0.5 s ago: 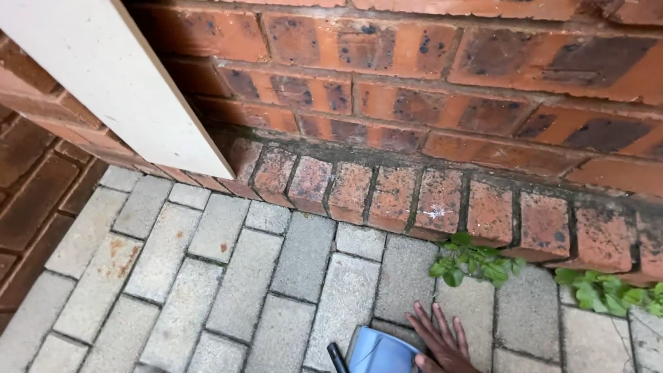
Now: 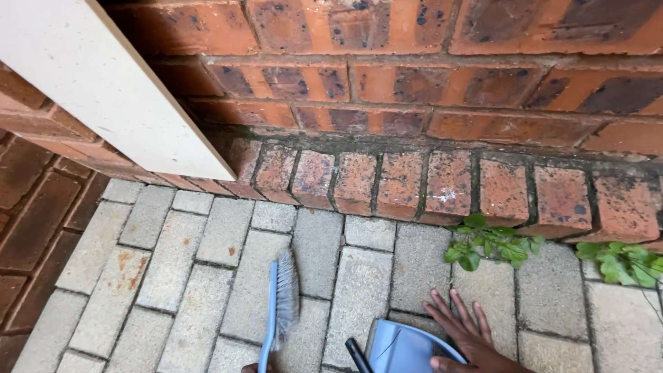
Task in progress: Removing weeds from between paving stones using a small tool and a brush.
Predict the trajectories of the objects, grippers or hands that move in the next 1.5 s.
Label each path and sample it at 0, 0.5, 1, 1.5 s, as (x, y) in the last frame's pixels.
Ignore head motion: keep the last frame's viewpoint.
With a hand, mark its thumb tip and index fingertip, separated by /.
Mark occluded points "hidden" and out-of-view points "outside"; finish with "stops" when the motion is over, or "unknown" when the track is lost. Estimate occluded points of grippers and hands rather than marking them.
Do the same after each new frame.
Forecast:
black-handled weeding tool: (358, 356) (359, 360) (387, 352) (434, 339)
blue plastic dustpan: (409, 351) (409, 351) (430, 372) outside
right hand: (434, 363)/(423, 305) (435, 357)/(420, 312) (437, 355)/(417, 325) (510, 361)/(486, 340)

